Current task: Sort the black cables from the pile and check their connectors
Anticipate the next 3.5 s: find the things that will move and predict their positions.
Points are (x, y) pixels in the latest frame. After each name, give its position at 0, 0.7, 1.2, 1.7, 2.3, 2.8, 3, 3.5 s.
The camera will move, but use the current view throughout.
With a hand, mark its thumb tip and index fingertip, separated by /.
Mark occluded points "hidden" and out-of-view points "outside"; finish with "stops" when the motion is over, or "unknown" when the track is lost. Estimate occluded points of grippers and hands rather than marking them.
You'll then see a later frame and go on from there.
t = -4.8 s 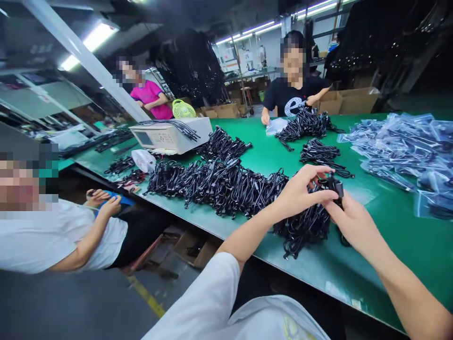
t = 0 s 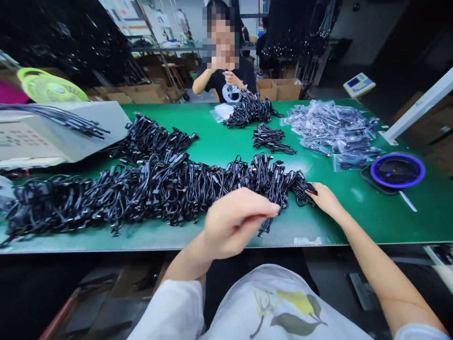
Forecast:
bunch of coiled black cables: (309, 192) (313, 171) (266, 171) (282, 156) (281, 155) (275, 164) (276, 162) (292, 148)
right hand: (308, 189)/(310, 186) (315, 167)/(308, 156) (275, 172)/(259, 156) (269, 160)/(265, 167) (270, 159)/(266, 168) (273, 169)/(268, 164) (272, 171)/(268, 165) (281, 142)/(283, 145)

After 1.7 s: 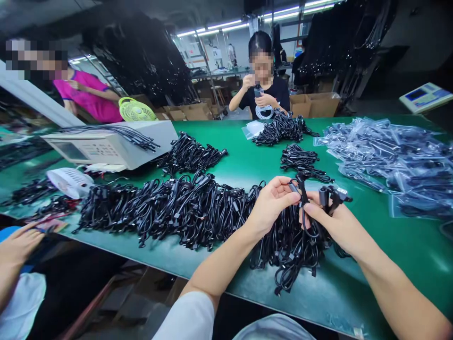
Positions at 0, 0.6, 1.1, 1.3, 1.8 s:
bunch of coiled black cables: (319, 200) (317, 199) (308, 210) (309, 208) (334, 193)
left hand: (303, 195)/(293, 186) (300, 192)/(287, 184) (289, 185)/(289, 182) (289, 185)/(289, 183) (307, 199)/(303, 192)
right hand: (300, 203)/(293, 207) (301, 203)/(294, 210) (303, 213)/(298, 204) (302, 214)/(296, 205) (319, 184)/(320, 183)

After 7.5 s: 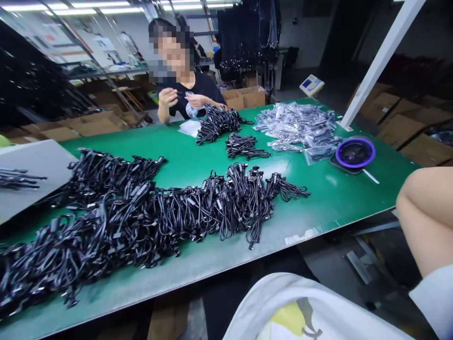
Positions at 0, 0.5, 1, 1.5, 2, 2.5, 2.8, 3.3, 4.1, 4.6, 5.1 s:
bunch of coiled black cables: hidden hidden (274, 176) (279, 161) (274, 164) (279, 167) (282, 162) (295, 224) (279, 234) (264, 236) (263, 231)

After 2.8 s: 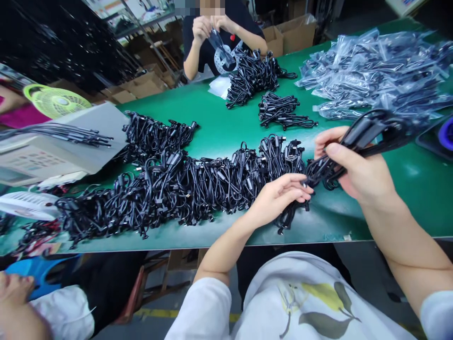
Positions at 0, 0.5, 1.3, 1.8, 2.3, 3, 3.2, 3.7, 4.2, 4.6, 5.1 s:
bunch of coiled black cables: (356, 146) (344, 229) (320, 238) (302, 241) (301, 233) (304, 227) (313, 221) (315, 225) (315, 225) (313, 222) (305, 228)
left hand: (302, 194)/(305, 184) (293, 225)/(292, 214) (278, 259)/(279, 253) (285, 256)/(268, 230) (269, 234)/(273, 216) (270, 244)/(271, 222) (298, 285)/(285, 254) (293, 269)/(284, 249) (297, 272)/(282, 250) (294, 266)/(283, 229) (289, 276)/(268, 209)
right hand: (328, 147)/(324, 142) (324, 228)/(318, 227) (303, 235)/(296, 235) (285, 243)/(291, 237) (286, 244)/(292, 240) (289, 228)/(290, 217) (295, 217)/(299, 208) (299, 220)/(302, 204) (296, 221)/(298, 208) (295, 220)/(299, 207) (284, 237)/(284, 227)

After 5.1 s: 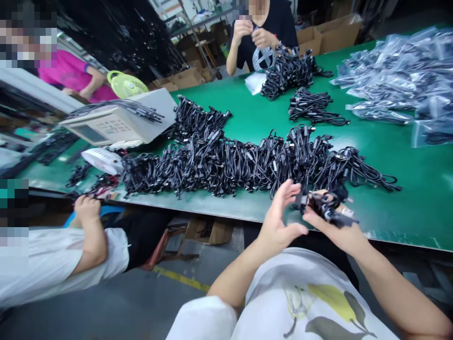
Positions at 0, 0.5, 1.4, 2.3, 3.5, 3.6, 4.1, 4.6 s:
bunch of coiled black cables: (326, 207) (314, 214) (307, 209) (315, 214) (308, 202) (308, 202) (335, 155) (321, 119)
left hand: (309, 234)/(293, 184) (334, 249)/(305, 181) (300, 221)/(296, 188) (281, 197)/(283, 189) (290, 199)/(286, 197) (290, 198)/(285, 197) (271, 202)/(275, 200) (269, 203)/(275, 201)
right hand: (304, 211)/(305, 204) (308, 215)/(301, 207) (302, 213)/(294, 205) (309, 219)/(299, 215) (297, 211)/(295, 195) (295, 210)/(292, 195) (321, 164)/(320, 167) (321, 124)/(323, 117)

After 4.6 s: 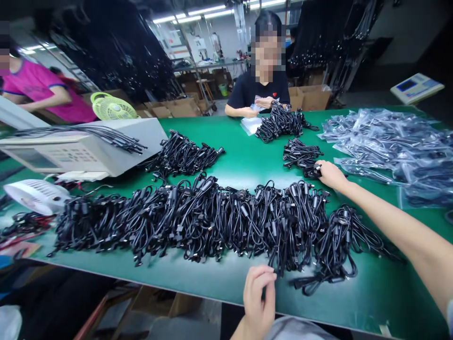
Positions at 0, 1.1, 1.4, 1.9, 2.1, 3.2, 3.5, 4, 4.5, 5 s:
bunch of coiled black cables: (314, 170) (302, 160) stops
small bundle of coiled black cables: (374, 241) (374, 241) (383, 242) (429, 270) (421, 266) (373, 290) (429, 274) (367, 332) (346, 336) (339, 326)
left hand: (266, 281)/(275, 281) (287, 301)/(296, 304) (358, 322)/(367, 306) (372, 336)/(380, 331) outside/(381, 332) (356, 301)/(351, 276) (355, 290)/(348, 264) (352, 328)/(332, 292) (329, 313)/(313, 282) (321, 307)/(306, 274)
right hand: (313, 174)/(314, 167) (386, 235)/(381, 225) (397, 254)/(389, 236) outside/(442, 283) (444, 281)/(425, 274) (369, 283)/(355, 266) (406, 273)/(389, 265) (358, 334)/(359, 328) (342, 336)/(340, 317) (345, 330)/(341, 321)

